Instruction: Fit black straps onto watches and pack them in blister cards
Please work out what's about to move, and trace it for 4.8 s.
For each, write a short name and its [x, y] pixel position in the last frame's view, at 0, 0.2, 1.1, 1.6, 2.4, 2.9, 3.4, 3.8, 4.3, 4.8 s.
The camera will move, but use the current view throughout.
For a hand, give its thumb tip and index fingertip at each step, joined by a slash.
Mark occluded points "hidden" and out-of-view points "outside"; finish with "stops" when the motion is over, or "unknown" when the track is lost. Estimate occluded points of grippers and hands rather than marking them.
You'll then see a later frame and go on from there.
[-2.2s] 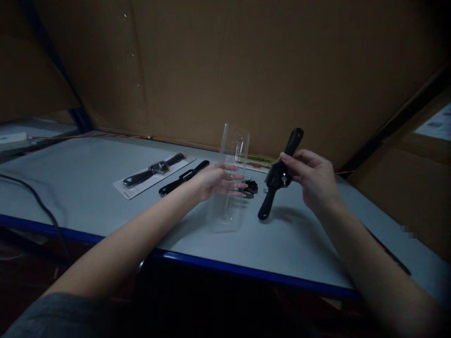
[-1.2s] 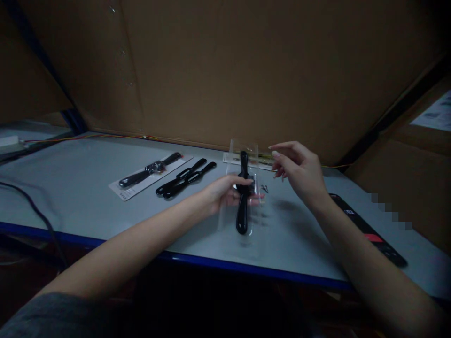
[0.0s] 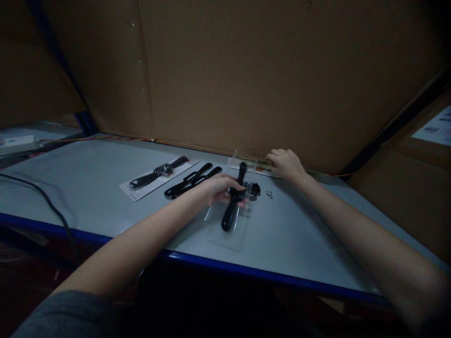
black spokeshave with blade: [236, 194] [236, 195] [235, 196] [238, 199] [235, 210] [236, 211] [237, 212] [238, 212] [241, 211] [235, 223]
clear plastic blister: [235, 197] [235, 198] [233, 199] [235, 202] [233, 214] [234, 215] [235, 216] [235, 216] [239, 214] [232, 226]
yellow backing card: [271, 164] [268, 161] [285, 135] [282, 167] [340, 163] [351, 160] [338, 165] [349, 160] [340, 171] [291, 193]
left hand: [245, 191]/[245, 185] [245, 191]/[246, 186] [247, 193]/[246, 185] [253, 183]/[256, 186] [248, 213]/[253, 204] [245, 215]/[253, 205] [245, 219]/[254, 206] [246, 219]/[254, 207] [246, 218]/[255, 206] [263, 208]/[261, 209]
right hand: [272, 163]/[267, 162] [268, 161]/[263, 159] [290, 129]/[293, 130] [287, 141]/[286, 146] [287, 164]/[293, 164] [296, 169]/[298, 166] [293, 167]/[299, 167] [299, 162]/[309, 163] [302, 159]/[309, 165] [260, 175]/[254, 156]

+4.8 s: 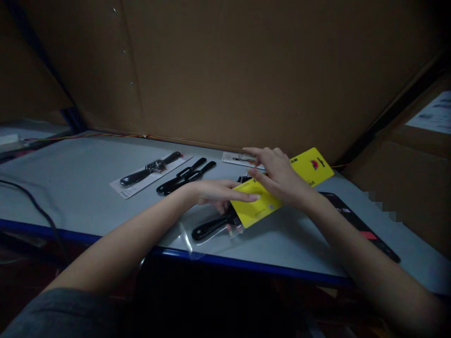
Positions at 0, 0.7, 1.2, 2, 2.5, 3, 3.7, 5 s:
black spokeshave with blade: [227, 218] hidden hidden [139, 162] stops
clear plastic blister: [224, 222] hidden hidden hidden [137, 167] stops
yellow backing card: [283, 186] [231, 197] [217, 169] [164, 170] [139, 171] stops
black spokeshave body: [192, 177] [192, 177] [192, 177] [192, 177] [198, 176] [202, 178] [229, 166] [236, 190]
black cap and metal blade: [248, 182] [248, 182] [248, 182] [248, 182] [248, 182] [248, 182] [247, 181] [235, 184]
left hand: [255, 202]/[255, 203] [251, 188]/[252, 185] [234, 165]/[234, 150] [174, 160]/[154, 154] [198, 178]/[188, 174] [204, 183]/[196, 168] [228, 162]/[226, 165] [234, 174]/[248, 185]
right hand: [252, 169]/[247, 150] [258, 167]/[259, 148] [285, 150]/[280, 138] [283, 149]/[276, 143] [262, 171]/[261, 172] [260, 172]/[259, 172] [251, 186]/[246, 180] [246, 192]/[236, 189]

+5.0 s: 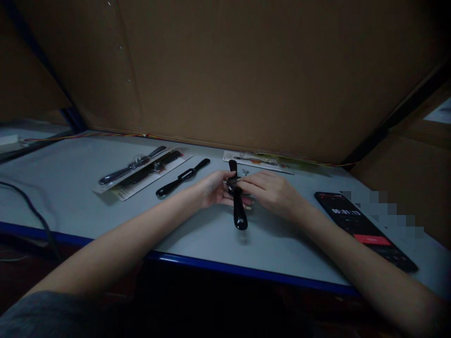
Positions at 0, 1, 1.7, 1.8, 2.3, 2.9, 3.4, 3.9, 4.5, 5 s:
black spokeshave body: [236, 192] [239, 191] [241, 194] [241, 194] [236, 189] [238, 193] [242, 196] stops
black cap and metal blade: [235, 185] [244, 181] [241, 189] [241, 189] [234, 186] [236, 188] [240, 190] stops
small silver screw: hidden hidden hidden hidden [267, 188] [255, 180] [243, 187] [244, 187] [244, 186] hidden
left hand: [235, 173]/[249, 186] [242, 183]/[249, 182] [239, 174]/[250, 183] [242, 174]/[250, 182] [243, 183]/[244, 182] [241, 180]/[248, 184] [244, 194]/[250, 189] [245, 197]/[252, 192] [245, 195]/[252, 190] [250, 198]/[250, 191]
right hand: [248, 193]/[237, 189] [248, 177]/[247, 176] [253, 186]/[235, 188] [254, 184]/[236, 184] [265, 191]/[269, 186] [254, 182]/[254, 178] [249, 186]/[243, 186] [250, 189]/[242, 194] [248, 185]/[243, 187] [247, 188]/[247, 188]

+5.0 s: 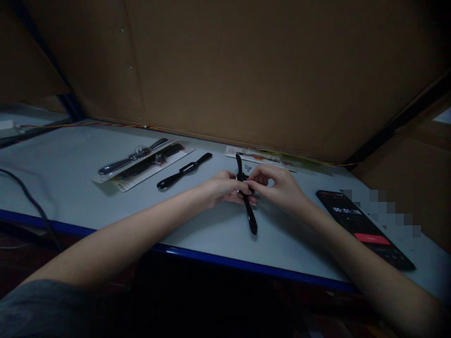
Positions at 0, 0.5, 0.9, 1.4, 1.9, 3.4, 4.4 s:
right hand: [249, 183]/[249, 184] [251, 181]/[247, 180] [250, 181]/[248, 181] [250, 182]/[251, 181] [253, 182]/[249, 179] [252, 178]/[262, 190] [254, 177]/[251, 187]

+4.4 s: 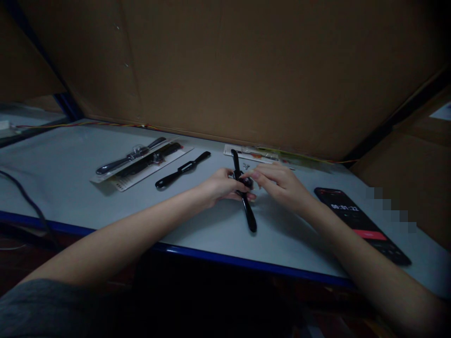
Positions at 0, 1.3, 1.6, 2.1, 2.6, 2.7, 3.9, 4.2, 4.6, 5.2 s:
black spokeshave body: [242, 190] [243, 190] [243, 190] [242, 188] [242, 188] [242, 188] [244, 188] [231, 186] [226, 179] [224, 176]
black cap and metal blade: [244, 182] [244, 182] [242, 180] [241, 180] [242, 180] [242, 180] [243, 179] [233, 182] [228, 176] [225, 173]
small silver screw: [247, 180] [248, 180] [247, 180] [247, 181] [247, 180] [247, 180] [239, 179] [237, 179] [233, 173] [229, 170]
left hand: [250, 192]/[251, 183] [250, 192]/[250, 180] [251, 191]/[249, 178] [249, 190]/[248, 178] [249, 192]/[248, 178] [248, 192]/[248, 178] [252, 190]/[252, 178] [247, 177]/[250, 180] [239, 168]/[241, 171] [233, 166]/[234, 167]
right hand: [252, 176]/[249, 186] [248, 178]/[252, 183] [246, 181]/[249, 189] [250, 183]/[252, 186] [255, 180]/[251, 183] [254, 181]/[251, 186] [249, 175]/[258, 185] [266, 158]/[265, 171] [270, 165]/[269, 167] [274, 162]/[271, 154]

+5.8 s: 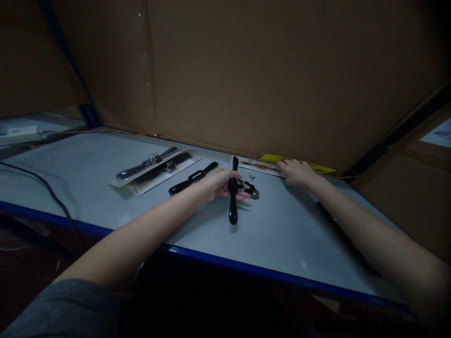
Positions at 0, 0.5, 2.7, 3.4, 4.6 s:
black spokeshave body: [233, 187] [237, 189] [220, 177] [242, 186] [240, 165]
clear plastic blister: hidden [270, 159] [317, 159] [244, 184] [234, 158]
yellow card with white printed back: [263, 167] [262, 162] [251, 172] stops
left hand: [244, 179]/[247, 182] [246, 177]/[251, 185] [236, 168]/[229, 163] [251, 170]/[257, 173] [262, 165]/[259, 166]
right hand: [288, 176]/[278, 166] [292, 166]/[285, 158] [335, 164]/[329, 165] [260, 201]/[247, 203] [252, 190]/[254, 189]

